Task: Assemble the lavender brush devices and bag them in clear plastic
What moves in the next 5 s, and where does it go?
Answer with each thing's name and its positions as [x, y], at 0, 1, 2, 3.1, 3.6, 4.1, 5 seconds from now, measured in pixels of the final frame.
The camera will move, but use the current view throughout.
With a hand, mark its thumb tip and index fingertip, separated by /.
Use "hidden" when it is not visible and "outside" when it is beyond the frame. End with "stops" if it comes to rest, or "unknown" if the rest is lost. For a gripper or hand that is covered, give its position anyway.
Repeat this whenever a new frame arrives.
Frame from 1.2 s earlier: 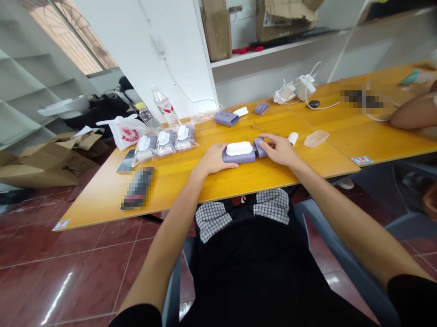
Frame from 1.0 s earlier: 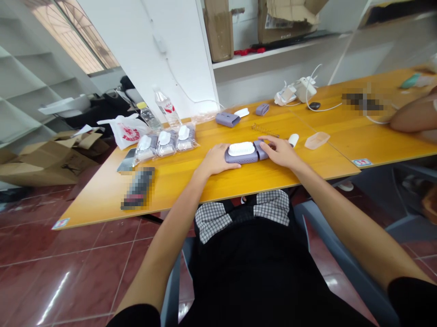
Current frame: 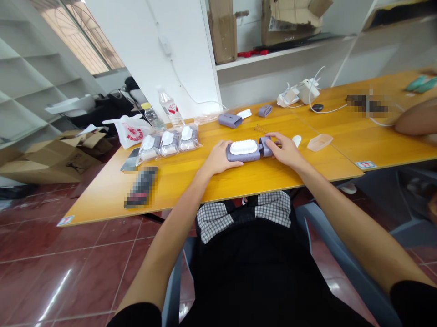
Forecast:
lavender brush device body with white pad: [243, 151] [243, 150] [244, 153] [246, 154] [247, 154] [249, 155] [251, 157]
left hand: [242, 165]/[235, 143] [243, 164]/[235, 143] [243, 166]/[236, 149] [245, 167]/[240, 147] [246, 169]/[242, 147] [248, 170]/[245, 148] [250, 170]/[245, 149]
right hand: [265, 141]/[263, 137] [265, 141]/[262, 137] [267, 145]/[263, 140] [261, 148]/[260, 144] [264, 143]/[261, 146] [264, 143]/[261, 146] [266, 142]/[265, 148]

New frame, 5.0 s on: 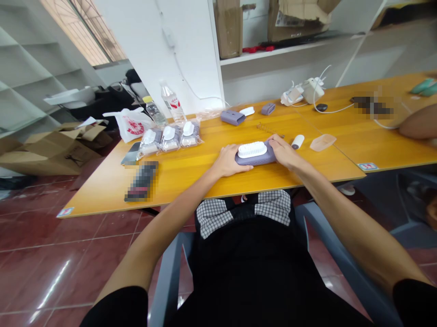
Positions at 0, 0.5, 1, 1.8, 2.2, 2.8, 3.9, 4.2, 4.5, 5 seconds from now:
lavender brush device body with white pad: [253, 154] [251, 154] [253, 155] [252, 153] [252, 153] [247, 151] [239, 147] stops
lavender end cap: [270, 152] [270, 151] [272, 152] [270, 151] [269, 151] [264, 149] [256, 145] stops
left hand: [251, 168]/[247, 147] [249, 167]/[247, 145] [250, 169]/[249, 145] [250, 167]/[247, 145] [250, 167]/[247, 146] [246, 165]/[243, 143] [216, 165]/[213, 156] stops
right hand: [268, 140]/[267, 146] [261, 149]/[262, 143] [264, 153]/[263, 143] [264, 140]/[263, 143] [265, 140]/[263, 143] [262, 141]/[261, 139] [262, 154]/[262, 145] stops

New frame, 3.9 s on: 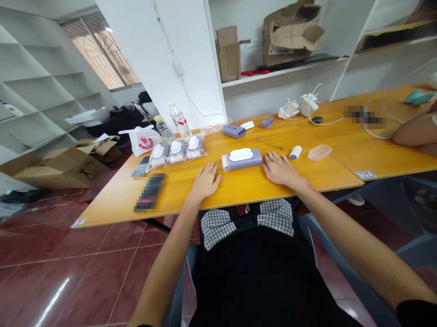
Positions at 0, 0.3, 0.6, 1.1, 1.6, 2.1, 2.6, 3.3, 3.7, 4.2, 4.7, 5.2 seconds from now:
lavender brush device body with white pad: [241, 159] [241, 159] [241, 159] [241, 159] [241, 159] [241, 159] [241, 159] [241, 159] [241, 159] [241, 159] [241, 159] [257, 155]
lavender end cap: [257, 157] [257, 157] [257, 157] [257, 157] [257, 157] [257, 157] [257, 157] [257, 157] [257, 157] [257, 157] [257, 157] [271, 159]
clear plastic bag: [212, 129] [212, 129] [212, 129] [212, 129] [212, 129] [218, 126] [215, 112] [226, 186] [223, 182] [224, 178] [223, 177] [213, 179]
left hand: [220, 176]/[217, 167] [219, 176]/[218, 167] [220, 176]/[218, 167] [220, 176]/[220, 167] [219, 158]/[221, 155] [220, 133]/[220, 130] [204, 119]/[205, 113] [205, 181]/[204, 176] [227, 183]/[223, 159] [222, 191]/[221, 181] [239, 186]/[238, 175] [230, 179]/[227, 177]
right hand: [263, 165]/[263, 156] [263, 165]/[264, 156] [263, 165]/[264, 156] [263, 165]/[262, 155] [262, 165]/[261, 161] [260, 164]/[259, 158] [261, 164]/[260, 159] [257, 177]/[251, 161] [254, 169]/[250, 144] [264, 172]/[248, 169] [259, 163]/[255, 152] [263, 166]/[269, 158]

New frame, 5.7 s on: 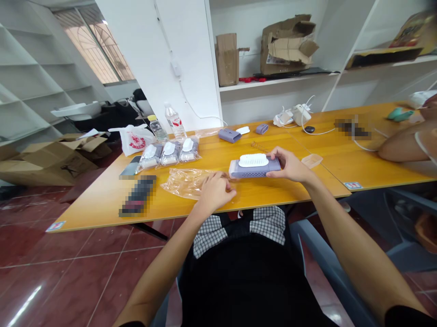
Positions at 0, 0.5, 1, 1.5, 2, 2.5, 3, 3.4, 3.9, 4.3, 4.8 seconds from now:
lavender brush device body with white pad: [253, 166] [247, 175] [243, 177] [232, 178] [228, 175] [223, 177] [221, 183] [217, 182] [219, 190] [211, 192] [206, 193]
lavender end cap: [274, 164] [268, 171] [262, 174] [251, 176] [245, 176] [239, 179] [237, 181] [233, 177] [235, 189] [226, 190] [220, 191]
clear plastic bag: [196, 184] [191, 185] [193, 179] [193, 180] [198, 178] [197, 175] [194, 184] [194, 188] [197, 192] [202, 192] [216, 184]
left hand: [232, 190]/[229, 193] [221, 186]/[217, 190] [216, 178]/[217, 182] [220, 172]/[221, 176] [221, 171]/[222, 174] [226, 171]/[225, 172] [233, 195]/[235, 172] [230, 191]/[232, 168] [229, 200]/[237, 179] [234, 196]/[228, 185] [236, 179]/[222, 179]
right hand: [265, 176]/[274, 160] [261, 186]/[269, 167] [257, 188]/[265, 170] [243, 190]/[247, 174] [235, 185]/[232, 169] [229, 188]/[231, 175] [230, 197]/[231, 178] [241, 182]/[237, 170] [239, 187]/[238, 187] [237, 185]/[241, 184] [251, 174]/[255, 175]

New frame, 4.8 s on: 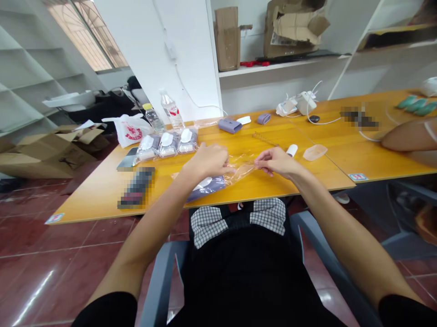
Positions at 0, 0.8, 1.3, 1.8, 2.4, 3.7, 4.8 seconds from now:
lavender brush device body with white pad: [204, 186] [212, 181] [213, 180] [214, 180] [211, 182] [230, 186] [234, 182]
lavender end cap: [219, 183] [228, 179] [228, 177] [230, 176] [226, 173] [236, 169] [240, 165]
clear plastic bag: [215, 177] [221, 176] [220, 176] [218, 176] [217, 177] [227, 179] [233, 173]
left hand: [235, 172]/[221, 172] [221, 192]/[222, 159] [219, 190]/[220, 162] [222, 188]/[222, 160] [220, 177]/[216, 162] [213, 170]/[211, 166] [231, 153]/[227, 156]
right hand: [251, 167]/[255, 167] [248, 160]/[251, 156] [253, 149]/[255, 155] [233, 175]/[236, 177] [247, 162]/[247, 164] [247, 166]/[250, 152] [248, 158]/[252, 159]

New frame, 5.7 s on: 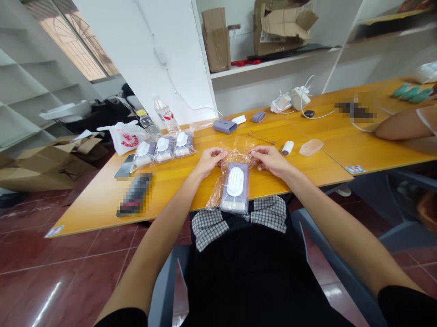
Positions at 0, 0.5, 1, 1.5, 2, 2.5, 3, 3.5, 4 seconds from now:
left hand: [231, 153]/[222, 156] [230, 154]/[222, 153] [228, 160]/[224, 153] [226, 158]/[221, 158] [228, 156]/[226, 156] [228, 159]/[225, 156] [235, 168]/[240, 158] [228, 164]/[228, 167] [222, 158]/[225, 156]
right hand: [249, 154]/[250, 155] [247, 158]/[249, 155] [250, 157]/[247, 150] [255, 157]/[255, 156] [249, 151]/[251, 156] [248, 160]/[249, 158] [241, 167]/[234, 154] [245, 168]/[239, 164] [252, 163]/[243, 156]

